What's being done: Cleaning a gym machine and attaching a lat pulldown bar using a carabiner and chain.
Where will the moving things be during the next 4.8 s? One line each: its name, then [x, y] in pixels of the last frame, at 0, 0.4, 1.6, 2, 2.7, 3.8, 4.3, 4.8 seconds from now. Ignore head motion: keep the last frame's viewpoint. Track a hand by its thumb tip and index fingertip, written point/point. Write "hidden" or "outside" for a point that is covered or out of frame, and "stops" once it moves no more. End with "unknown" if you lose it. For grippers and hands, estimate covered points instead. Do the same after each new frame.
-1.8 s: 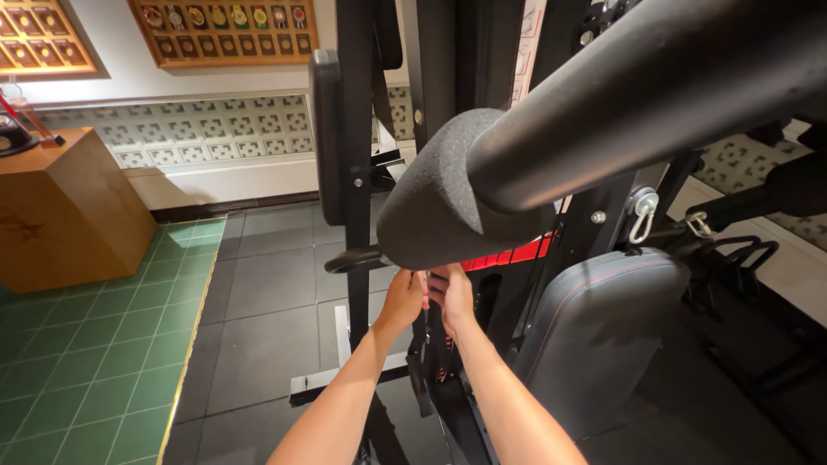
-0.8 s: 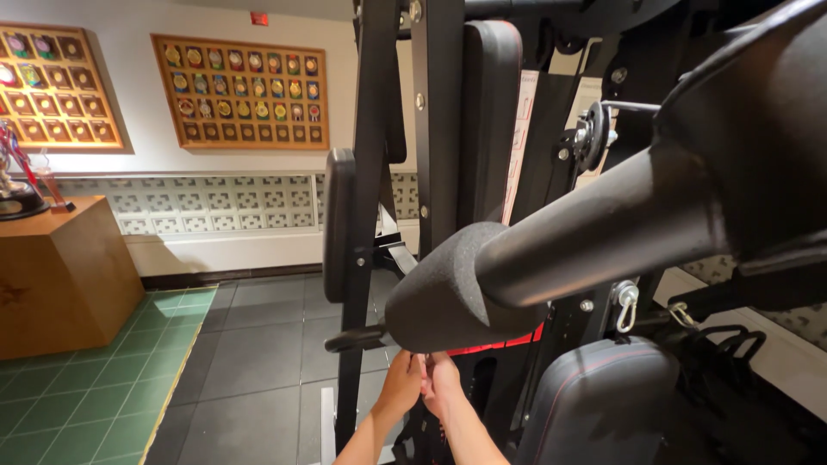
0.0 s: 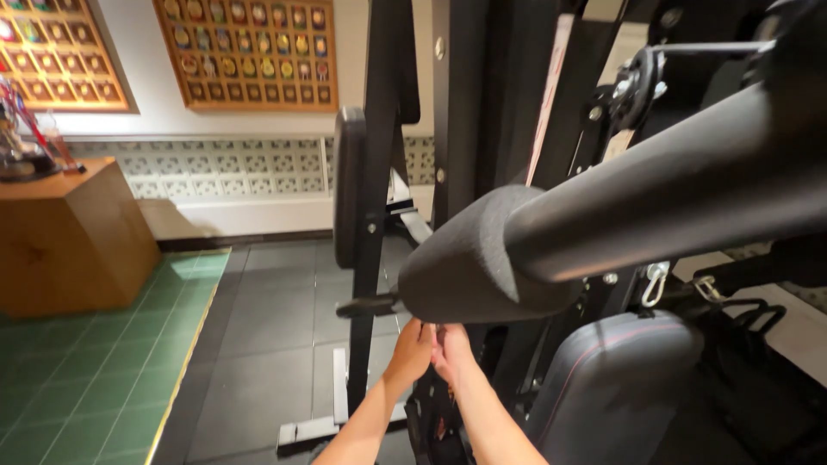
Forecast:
black strap handle: [423, 407] [403, 416] [376, 407] [387, 418] [409, 416] [409, 416] hidden hidden
left hand: [430, 321]/[435, 319] [427, 325]/[432, 320] [376, 379]/[369, 366] [351, 328]/[346, 315] [333, 332]/[328, 322] outside outside outside
right hand: [444, 311]/[434, 325] [441, 313]/[428, 321] [443, 328]/[433, 326] [429, 332]/[428, 346] [407, 327]/[411, 341] outside outside unknown

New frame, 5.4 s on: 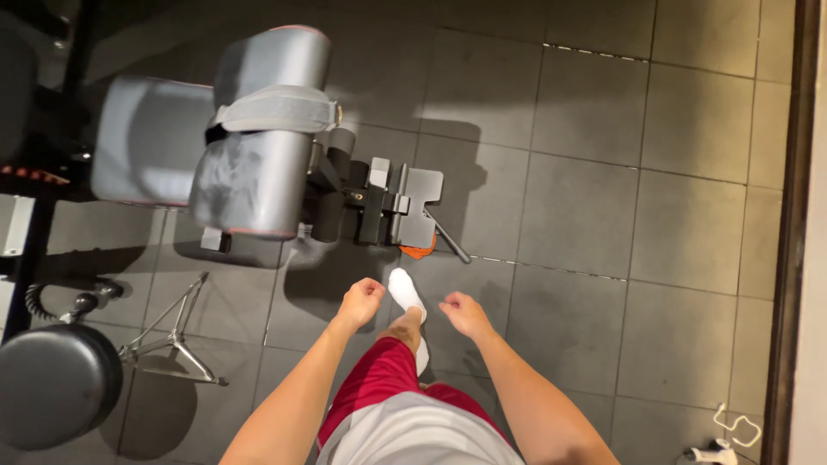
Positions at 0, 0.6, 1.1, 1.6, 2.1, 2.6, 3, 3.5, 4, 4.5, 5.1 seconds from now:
orange cloth: [416, 251] [416, 251] [416, 251] [416, 251] [416, 251] [414, 233] [426, 233] [425, 208] [408, 204] [386, 176] [382, 160]
black straight bar with chain: [445, 234] [445, 234] [426, 227] [422, 223] [439, 213] [456, 175] [468, 190] [466, 202] [458, 193] stops
hinged metal footplate: [420, 207] [420, 207] [410, 200] [409, 197] [392, 197] [403, 191] [403, 191] [403, 191] [403, 191] [388, 205] [384, 204]
left hand: [382, 290]/[380, 292] [429, 244]/[419, 239] [423, 242]/[403, 224] [405, 239]/[398, 232] [375, 238]/[365, 229] [426, 243]/[413, 238] [431, 234]/[421, 231] [424, 219]/[414, 220] [413, 201]/[407, 198] [382, 219]/[375, 222] [382, 218]/[376, 223]
right hand: [442, 303]/[449, 299] [466, 250]/[470, 248] [435, 242]/[439, 238] [433, 242]/[437, 233] [435, 226]/[441, 224] [447, 186]/[452, 187] [459, 196]/[462, 199] [466, 214]/[475, 209] [403, 192]/[394, 195] [383, 178]/[385, 171] [371, 169]/[381, 153]

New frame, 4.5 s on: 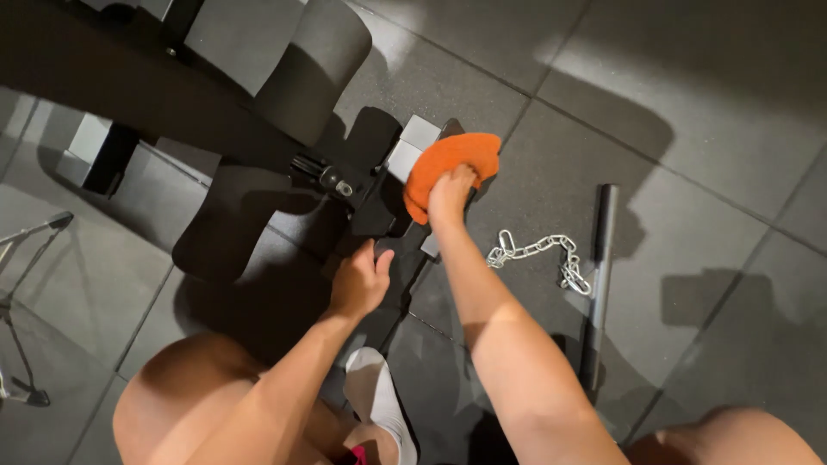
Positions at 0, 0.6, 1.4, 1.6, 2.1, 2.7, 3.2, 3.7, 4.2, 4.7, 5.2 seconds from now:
orange cloth: [451, 165] [444, 125] [430, 247] [420, 263] [423, 272] [438, 225] [441, 245] [630, 243] [502, 202] [507, 195] [519, 182]
hinged metal footplate: [411, 235] [403, 228] [425, 196] [428, 199] [433, 202] [434, 193] [424, 223] [470, 257] stops
left hand: [392, 253]/[378, 250] [390, 252]/[376, 254] [388, 248]/[379, 252] [383, 240]/[381, 254] [376, 227]/[387, 238] [393, 235]/[405, 244] [402, 253]/[400, 269] [479, 331]/[465, 295] [476, 319]/[462, 288] [472, 322]/[448, 268] [477, 325]/[451, 269]
right hand: [446, 165]/[457, 155] [416, 138]/[454, 111] [396, 260]/[396, 255] [385, 274]/[391, 261] [401, 260]/[382, 263] [408, 217]/[417, 215] [438, 241]/[441, 231] [630, 213]/[610, 220] [476, 219]/[494, 186] [471, 226]/[483, 200] [495, 204]/[511, 178]

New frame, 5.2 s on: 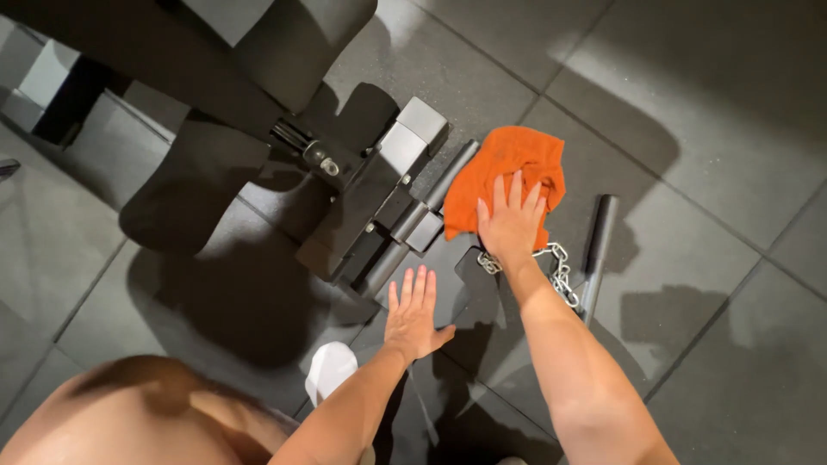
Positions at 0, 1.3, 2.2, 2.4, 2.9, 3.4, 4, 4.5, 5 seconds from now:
orange cloth: [508, 181] [499, 211] [439, 265] [441, 278] [463, 242] [409, 211] [412, 146] [359, 192] [386, 155]
left hand: [452, 331]/[429, 269] [455, 331]/[434, 270] [391, 318]/[374, 292] [369, 295]/[351, 275] [363, 266]/[318, 255] [367, 271]/[320, 255] [367, 275]/[312, 257] stops
right hand: [480, 203]/[500, 176] [457, 258]/[470, 234] [408, 317]/[409, 288] [441, 317]/[435, 283] [448, 275]/[461, 242] [424, 207]/[430, 209] [376, 140]/[384, 121] [352, 226]/[352, 215] [369, 168]/[375, 155]

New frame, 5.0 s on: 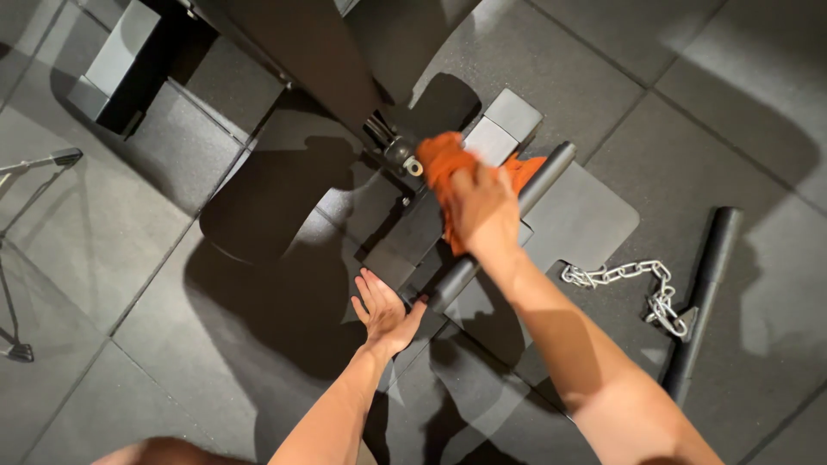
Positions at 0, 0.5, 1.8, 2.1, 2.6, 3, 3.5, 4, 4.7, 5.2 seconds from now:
orange cloth: [468, 181] [480, 157] [431, 177] [440, 168] [433, 169] [431, 160] [426, 228] [436, 226] [426, 238] [441, 223]
left hand: [425, 300]/[366, 274] [426, 304]/[367, 277] [422, 307]/[364, 281] [424, 305]/[365, 276] [422, 305]/[362, 277] [419, 305]/[362, 278] [420, 312]/[365, 277] [434, 247]/[391, 206] [449, 262]/[416, 227] [436, 220]/[405, 193]
right hand: [448, 193]/[457, 180] [438, 172]/[451, 148] [384, 203]/[385, 173] [390, 177]/[396, 146] [373, 180]/[388, 145] [388, 178]/[380, 151] [389, 264]/[383, 237] [395, 271]/[385, 228] [454, 313]/[458, 281] [477, 267]/[489, 244]

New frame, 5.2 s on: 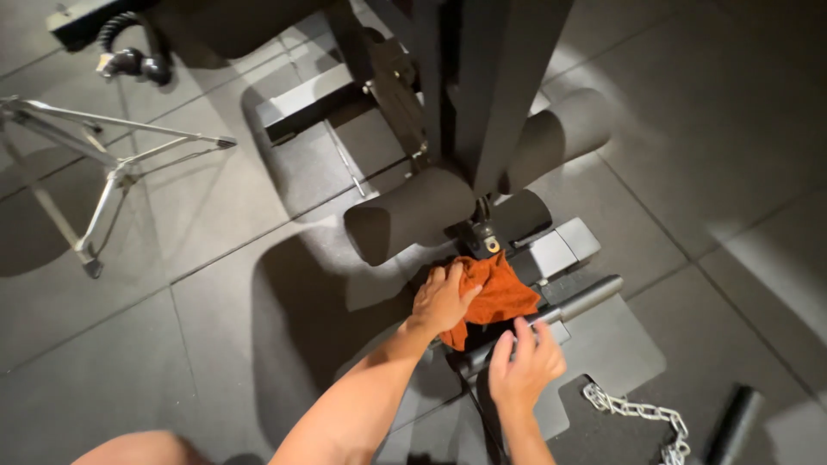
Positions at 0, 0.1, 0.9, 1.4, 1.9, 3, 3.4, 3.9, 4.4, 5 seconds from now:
orange cloth: [481, 293] [470, 293] [464, 293] [473, 278] [479, 278] outside [492, 106] [492, 145] [547, 13] [362, 15]
left hand: [479, 288]/[459, 259] [472, 298]/[460, 268] [472, 328]/[461, 282] [475, 304]/[464, 261] [467, 259]/[452, 254] [500, 49]/[520, 11] [475, 127]/[511, 100] [510, 177]/[511, 170] [533, 21]/outside [384, 12]/outside
right hand: [504, 335]/[521, 317] [522, 291]/[537, 275] [520, 248]/[537, 217] [518, 244]/[535, 213] [521, 246]/[539, 214] [506, 248]/[524, 219] stops

